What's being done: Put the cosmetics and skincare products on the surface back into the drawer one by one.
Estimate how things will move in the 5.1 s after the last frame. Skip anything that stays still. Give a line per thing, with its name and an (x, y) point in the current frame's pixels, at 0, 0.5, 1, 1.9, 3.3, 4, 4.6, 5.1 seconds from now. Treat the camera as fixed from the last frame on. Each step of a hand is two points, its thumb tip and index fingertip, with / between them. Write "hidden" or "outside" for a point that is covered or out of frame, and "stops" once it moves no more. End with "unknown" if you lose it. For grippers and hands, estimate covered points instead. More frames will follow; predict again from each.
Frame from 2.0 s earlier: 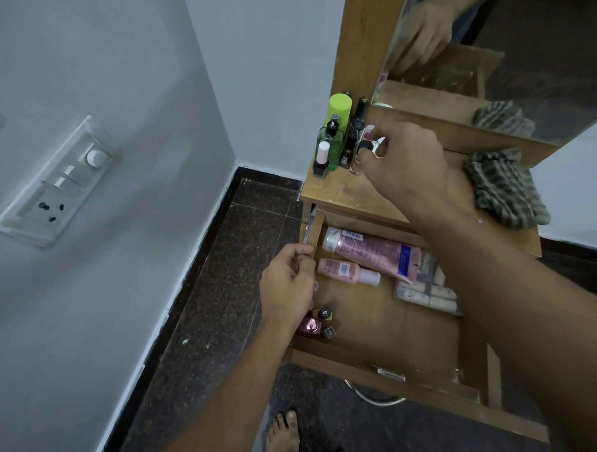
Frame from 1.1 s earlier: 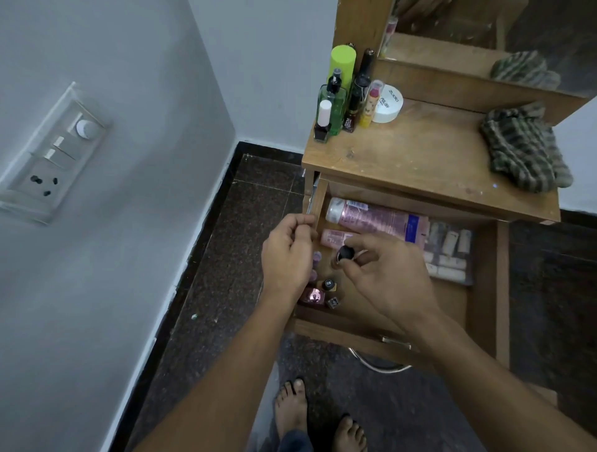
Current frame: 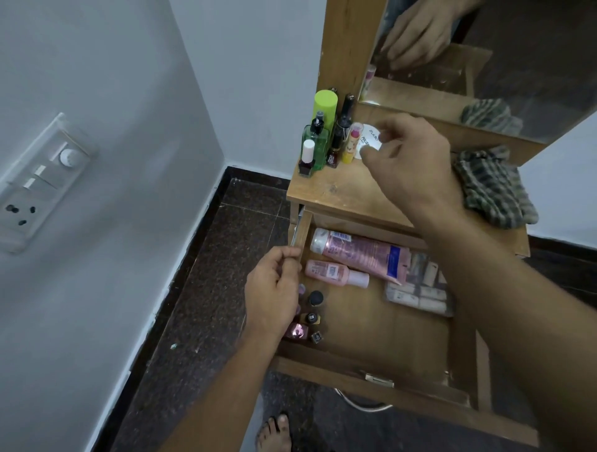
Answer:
yellow lip balm with pink cap: (352, 144) (362, 154) (338, 299) (331, 305) stops
green glass bottle with black cap: (317, 138) (317, 138) (317, 138) (317, 138) (391, 218) (341, 343) stops
left hand: (290, 259)/(303, 253) (291, 259)/(302, 252) (303, 263)/(312, 257) (303, 263)/(314, 258) (374, 308)/(354, 264) (349, 366)/(337, 348) (340, 352)/(340, 332) (309, 184)/(294, 173)
right hand: (366, 143)/(374, 123) (369, 144)/(369, 142) (333, 305)/(332, 291) (339, 164)/(333, 135) (414, 218)/(403, 203) (360, 358)/(341, 345) (344, 351)/(338, 320) (312, 140)/(318, 133)

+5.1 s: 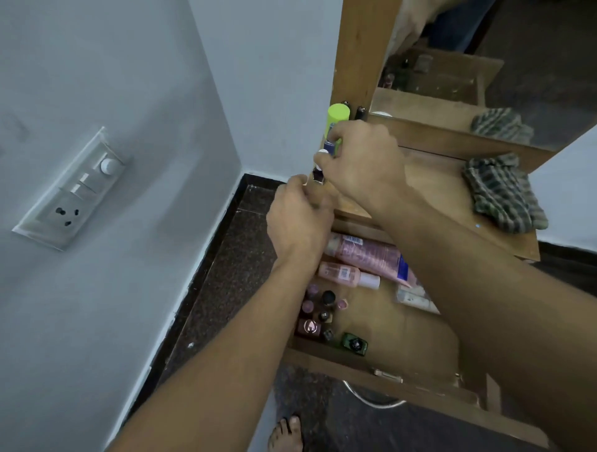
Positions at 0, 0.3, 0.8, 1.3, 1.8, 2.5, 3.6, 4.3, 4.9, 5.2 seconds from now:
dark nail polish with white cap: (320, 166) (322, 162) (368, 288) (350, 317) (347, 324) stops
dark red nail polish with black cap: (346, 162) (346, 162) (346, 162) (346, 162) (346, 162) (345, 163) (355, 304) stops
left hand: (322, 190)/(308, 180) (321, 184)/(319, 173) (354, 289)/(359, 277) (307, 290)/(316, 275) (304, 294)/(316, 277) (345, 177)/(339, 174) (316, 278)/(328, 260) (319, 268)/(329, 252) (329, 164)/(322, 164) (329, 166)/(323, 161)
right hand: (325, 150)/(330, 143) (326, 152)/(331, 157) (371, 290)/(370, 287) (351, 318)/(352, 315) (352, 322)/(353, 310) (350, 143)/(350, 140) (359, 301)/(357, 293) (362, 254)/(362, 245) (334, 128)/(336, 126) (336, 121)/(336, 122)

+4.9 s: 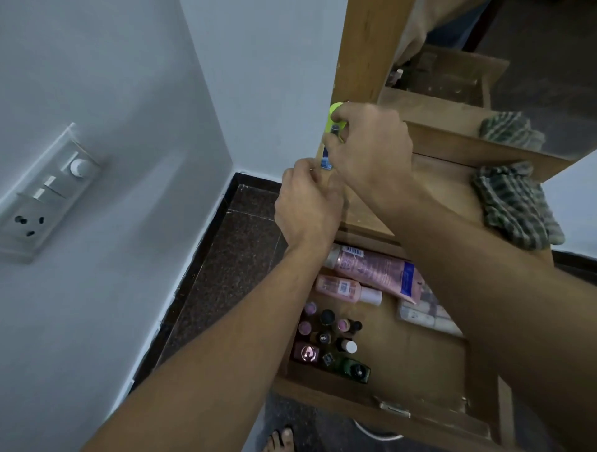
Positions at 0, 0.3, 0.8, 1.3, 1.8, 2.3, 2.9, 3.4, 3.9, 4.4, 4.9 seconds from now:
small blue spray bottle: (328, 154) (328, 153) (353, 166) (391, 324) (367, 349) (369, 343) stops
clear glass bottle with black cap: (363, 160) (363, 160) (363, 160) (363, 160) (363, 160) (363, 160) (352, 154) (397, 218) (388, 356) (379, 364) (380, 355)
left hand: (330, 171)/(322, 170) (330, 173)/(323, 167) (363, 191)/(340, 176) (379, 303)/(382, 282) (334, 314)/(355, 300) (334, 302)/(351, 283) (352, 186)/(354, 182) (379, 235)/(377, 213) (367, 308)/(370, 285) (364, 311)/(367, 289) (347, 188)/(339, 177)
right hand: (336, 131)/(339, 129) (339, 123)/(338, 124) (377, 132)/(368, 127) (404, 319)/(405, 309) (373, 345)/(374, 337) (376, 310)/(378, 296) (359, 144)/(361, 131) (403, 215)/(400, 208) (386, 363)/(387, 347) (374, 376)/(376, 354) (364, 130)/(366, 118)

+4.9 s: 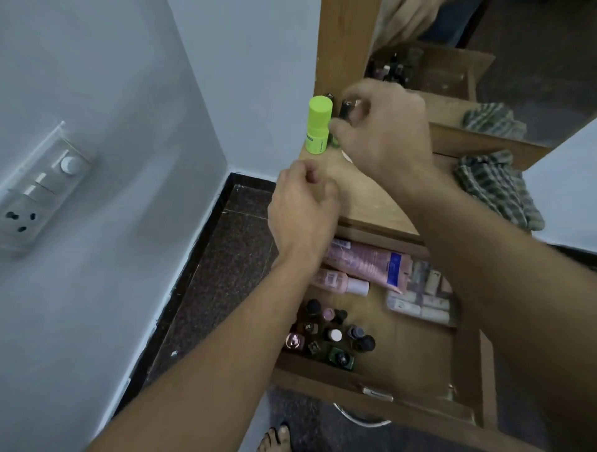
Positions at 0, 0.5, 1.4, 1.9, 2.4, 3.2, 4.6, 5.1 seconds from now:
lime green spray can: (318, 124) (319, 123) (377, 302) (372, 310) stops
round white jar: (347, 154) (347, 154) hidden hidden (359, 144) (418, 206) (403, 335) (403, 335)
left hand: (327, 177)/(320, 167) (326, 148)/(311, 135) (347, 277)/(364, 253) (346, 271)/(356, 246) (347, 180)/(349, 166) (372, 221)/(379, 200) (368, 255)/(371, 235) (341, 154)/(338, 151)
right hand: (340, 119)/(342, 108) (319, 110)/(332, 97) (378, 308)/(381, 294) (366, 318)/(374, 291) (351, 144)/(368, 129) (400, 215)/(432, 191) (402, 284)/(417, 272) (344, 107)/(350, 104)

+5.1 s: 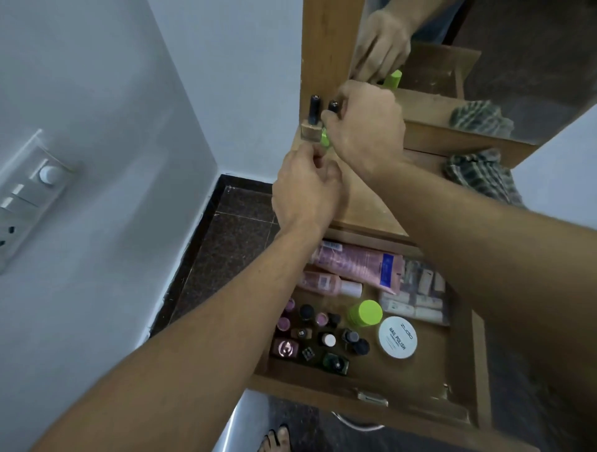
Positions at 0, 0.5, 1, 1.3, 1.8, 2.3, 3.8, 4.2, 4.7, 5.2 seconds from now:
green nail polish with black cap: (328, 129) (334, 135) (403, 243) (433, 321) (401, 381) (416, 403) stops
clear square nail polish with black cap: (312, 124) (312, 124) (312, 124) (312, 124) (312, 124) (312, 124) (436, 279) (451, 383) (450, 409) outside
left hand: (328, 157)/(325, 153) (340, 154)/(328, 146) (412, 236)/(411, 224) (438, 322)/(433, 293) (370, 298)/(392, 278) (346, 278)/(364, 252) (396, 273)/(393, 232) (401, 319)/(408, 286) (390, 337)/(399, 310) (376, 351)/(386, 330)
right hand: (331, 109)/(336, 106) (343, 101)/(344, 95) (421, 219)/(420, 220) (442, 320)/(438, 312) (397, 368)/(405, 366) (386, 363)/(392, 335) (447, 263)/(442, 251) (447, 368)/(447, 357) (433, 379)/(435, 370) (439, 388)/(446, 383)

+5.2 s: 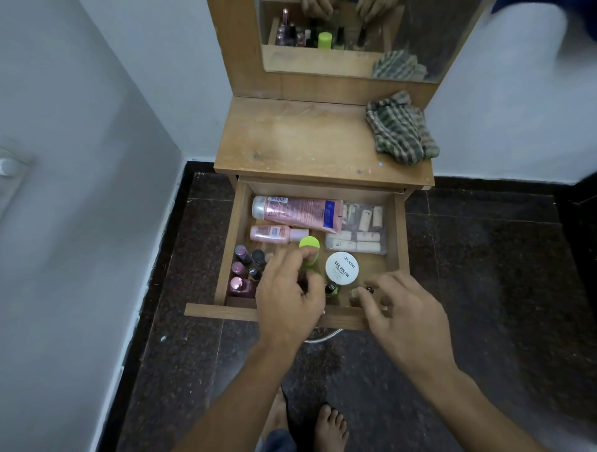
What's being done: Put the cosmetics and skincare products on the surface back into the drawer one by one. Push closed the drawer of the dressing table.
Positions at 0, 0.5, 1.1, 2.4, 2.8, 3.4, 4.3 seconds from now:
wooden drawer with metal handle: (317, 263) (317, 263) (317, 263) (318, 223) (320, 206) (323, 189) (321, 189)
left hand: (309, 271)/(315, 253) (314, 286)/(317, 276) (301, 326)/(307, 329) (298, 276)/(298, 283) (302, 256)/(302, 264) (305, 221)/(308, 232) (307, 198)/(308, 209)
right hand: (362, 292)/(368, 288) (356, 305)/(353, 298) (354, 355)/(349, 354) (324, 277)/(328, 285) (326, 260)/(324, 266) (330, 226)/(328, 234) (329, 201)/(328, 207)

